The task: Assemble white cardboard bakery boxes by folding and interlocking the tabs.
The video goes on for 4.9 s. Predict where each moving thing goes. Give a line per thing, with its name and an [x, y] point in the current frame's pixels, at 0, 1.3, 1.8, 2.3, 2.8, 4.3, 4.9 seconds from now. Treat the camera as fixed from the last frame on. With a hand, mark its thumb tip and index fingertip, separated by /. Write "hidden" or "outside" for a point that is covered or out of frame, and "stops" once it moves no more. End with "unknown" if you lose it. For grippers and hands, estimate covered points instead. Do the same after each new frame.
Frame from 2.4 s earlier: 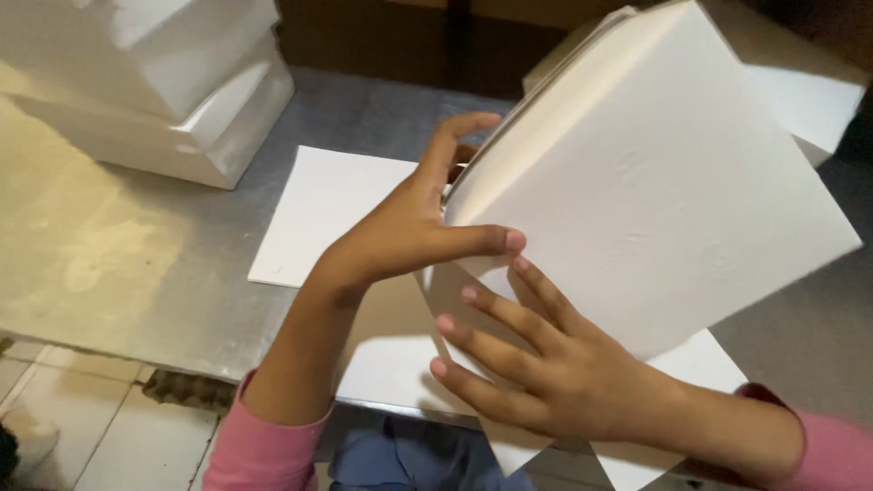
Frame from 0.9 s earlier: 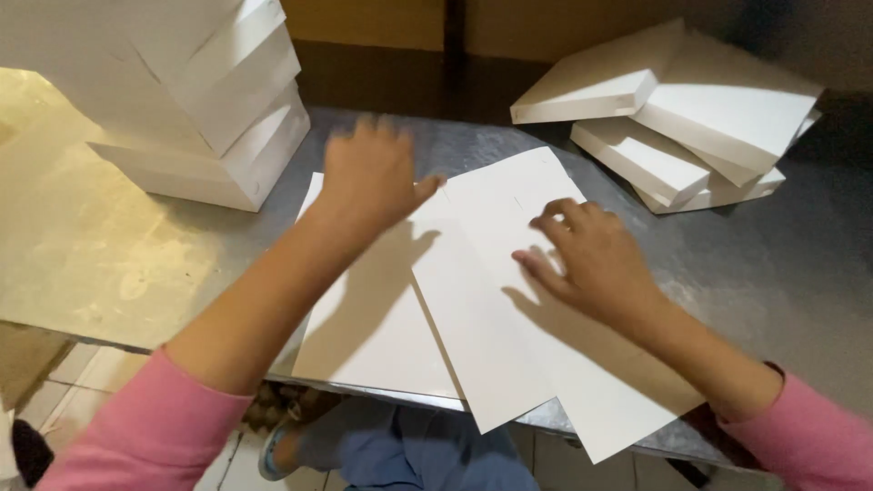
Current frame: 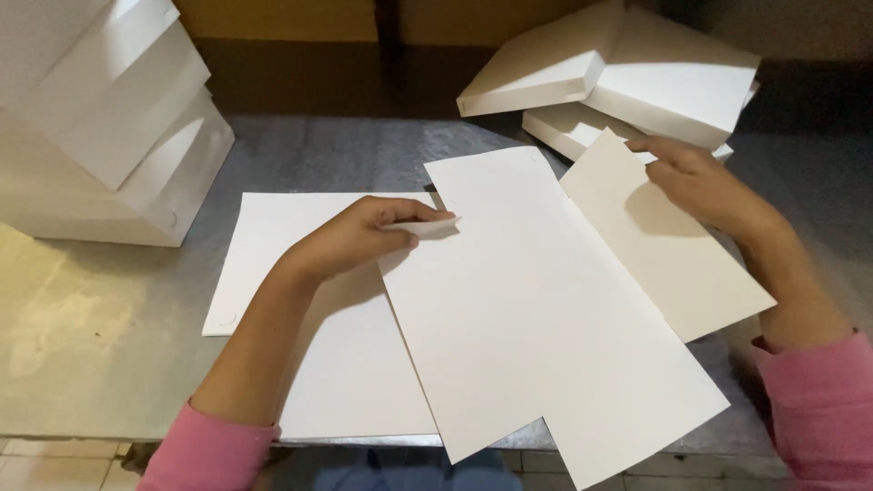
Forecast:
white die-cut cardboard box blank: [552, 300] [521, 321] [422, 128] [475, 182] [454, 203] [510, 298] [404, 216]
left hand: [415, 248]/[443, 218] [424, 240]/[407, 222] [331, 152]/[319, 145] [405, 230]/[387, 144] [418, 232]/[403, 148] [369, 184]/[385, 187] [447, 1]/[443, 13]
right hand: [639, 167]/[623, 152] [642, 165]/[634, 172] [618, 138]/[587, 157] [576, 188]/[579, 169] [498, 259]/[493, 185] [662, 187]/[654, 152] [606, 234]/[605, 236]

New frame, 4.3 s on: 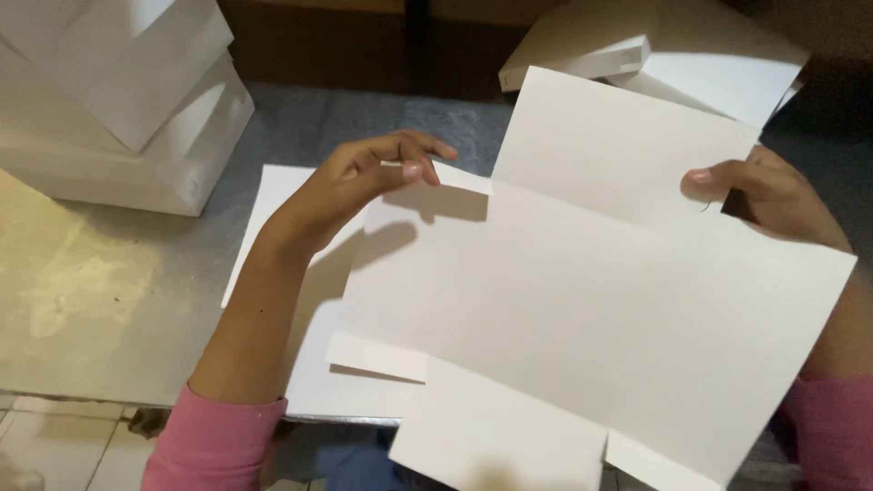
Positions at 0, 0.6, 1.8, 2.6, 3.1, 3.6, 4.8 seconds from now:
white die-cut cardboard box blank: [566, 300] [482, 187] [512, 173] [514, 158] [516, 157] [505, 178] [470, 206]
left hand: [419, 174]/[434, 178] outside/[518, 5] [564, 27]/[546, 32] [631, 148]/[648, 122] [614, 166]/[628, 138] [615, 191]/[616, 175] [634, 206]/[623, 186]
right hand: [706, 200]/[701, 164] [655, 244]/[654, 245] [590, 263]/[619, 198] [679, 207]/[623, 177] [627, 214]/[630, 189] [635, 221]/[636, 212] [663, 202]/[634, 204]

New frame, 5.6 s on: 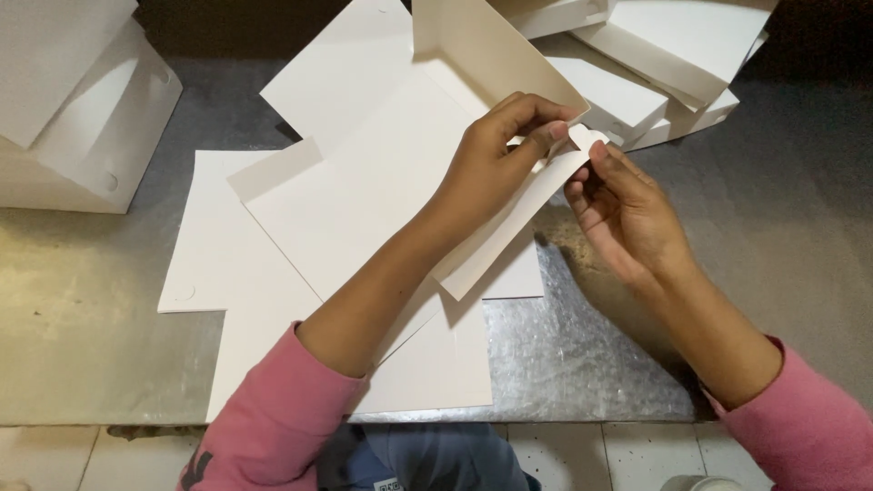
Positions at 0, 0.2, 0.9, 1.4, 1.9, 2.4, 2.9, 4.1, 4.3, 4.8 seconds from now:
white die-cut cardboard box blank: [406, 170] [403, 167] [418, 166] [429, 172] [497, 98] [593, 57] [529, 68] [423, 137] [432, 144] [465, 100]
left hand: [561, 131]/[575, 120] [564, 134]/[577, 123] [578, 180]/[583, 168] [581, 141]/[582, 136] [576, 330]/[572, 236] [473, 169]/[480, 159] [438, 160]/[413, 171] [514, 231]/[510, 221] [526, 259]/[526, 247] [518, 229]/[508, 200]
right hand: [605, 145]/[585, 144] [601, 150]/[589, 152] [595, 153]/[596, 170] [549, 190]/[522, 247] [690, 132]/[643, 110] [683, 129]/[645, 119] [634, 155]/[612, 149] [543, 193]/[537, 202] [570, 160]/[539, 183] [555, 206]/[543, 208]

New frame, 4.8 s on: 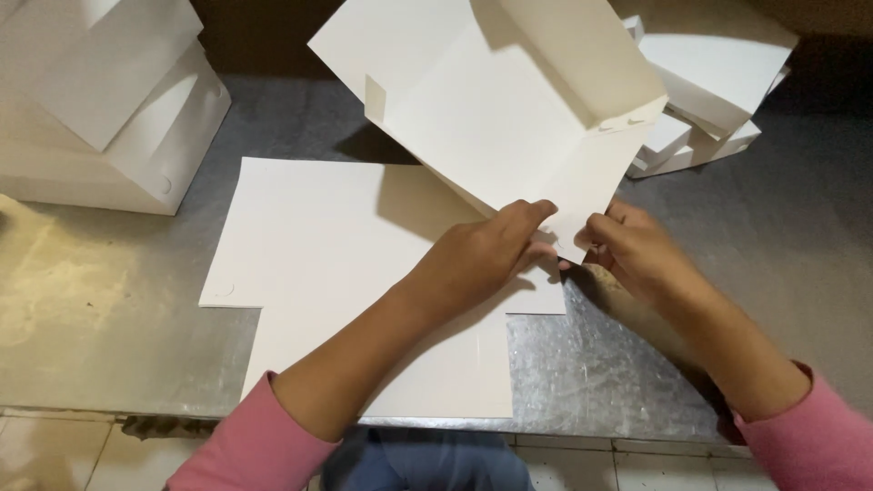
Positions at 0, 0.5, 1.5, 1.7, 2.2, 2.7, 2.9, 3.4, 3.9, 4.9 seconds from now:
white die-cut cardboard box blank: [498, 116] [509, 113] [496, 122] [491, 121] [496, 118] [507, 111] [528, 116] [507, 125] [514, 124] [524, 121]
left hand: [548, 246]/[538, 216] [498, 220]/[496, 207] [505, 230]/[504, 214] [511, 237]/[511, 219] [500, 232]/[510, 218] [499, 234]/[527, 194] [495, 220]/[521, 185] [520, 222]/[530, 199] [519, 223]/[531, 200] [538, 262]/[547, 226]
right hand: [584, 222]/[570, 224] [564, 230]/[556, 212] [570, 235]/[557, 216] [559, 234]/[550, 211] [560, 229]/[560, 226] [547, 230]/[539, 237] [554, 230]/[554, 237] [570, 223]/[563, 231] stops

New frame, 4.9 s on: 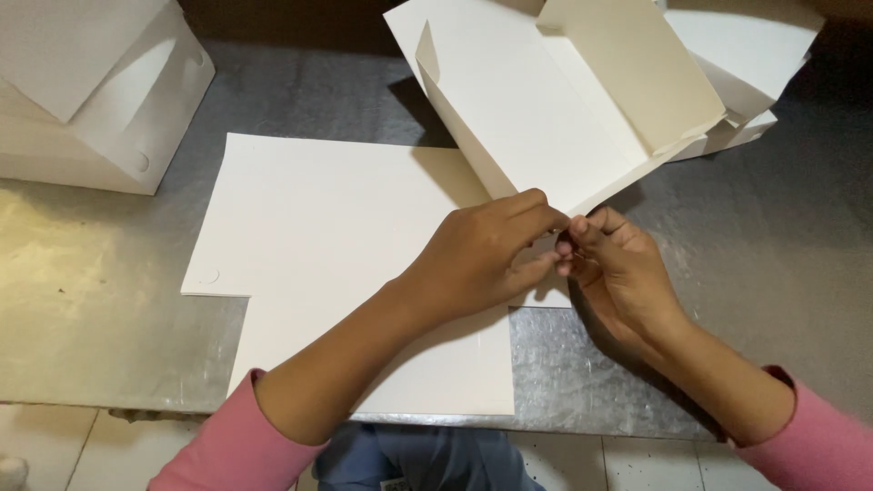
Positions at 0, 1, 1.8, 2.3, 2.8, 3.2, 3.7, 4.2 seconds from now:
white die-cut cardboard box blank: [546, 109] [457, 252] [496, 133] [486, 145] [479, 138] [486, 134] [513, 127] [501, 125]
left hand: [555, 261]/[566, 224] [245, 117]/[268, 124] [370, 130]/[347, 58] [517, 222]/[498, 202] [511, 199]/[493, 207] [511, 249]/[504, 234] [530, 247]/[520, 225] [523, 249]/[528, 221]
right hand: [584, 221]/[578, 232] [677, 150]/[612, 153] [622, 196]/[608, 183] [581, 227]/[570, 224] [563, 247]/[543, 250] [568, 246]/[559, 230] [583, 245]/[575, 221] [569, 244]/[568, 226]

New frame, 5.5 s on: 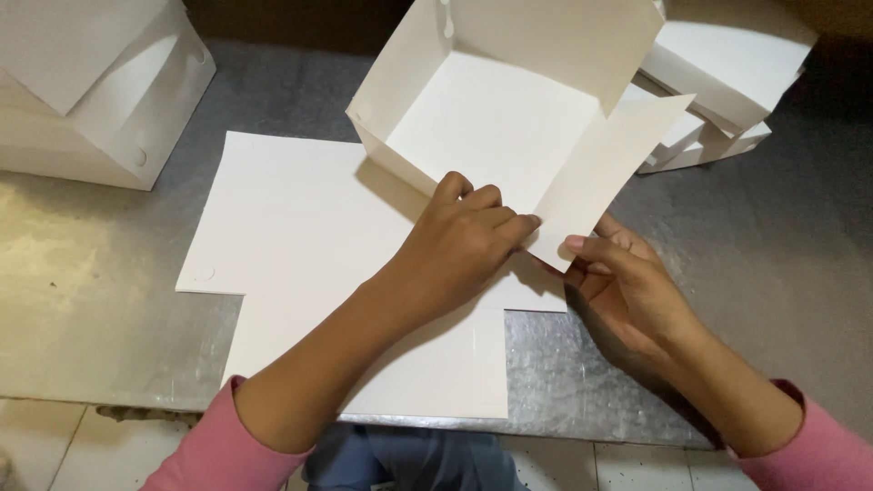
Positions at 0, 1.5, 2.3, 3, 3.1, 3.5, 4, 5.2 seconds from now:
white die-cut cardboard box blank: [498, 125] [507, 138] [499, 138] [494, 138] [494, 134] [498, 149] [517, 157] [506, 132]
left hand: [524, 251]/[530, 227] [537, 257]/[561, 214] [537, 247]/[556, 220] [564, 285]/[574, 246] [567, 292]/[567, 252] [554, 261]/[545, 237] [562, 290]/[551, 276] [605, 239]/[557, 192]
right hand: [571, 240]/[557, 219] [587, 241]/[577, 237] [584, 237]/[570, 234] [584, 243]/[586, 253] [581, 247]/[582, 255] [590, 225]/[572, 243] [667, 176]/[639, 174] [622, 218]/[638, 199]

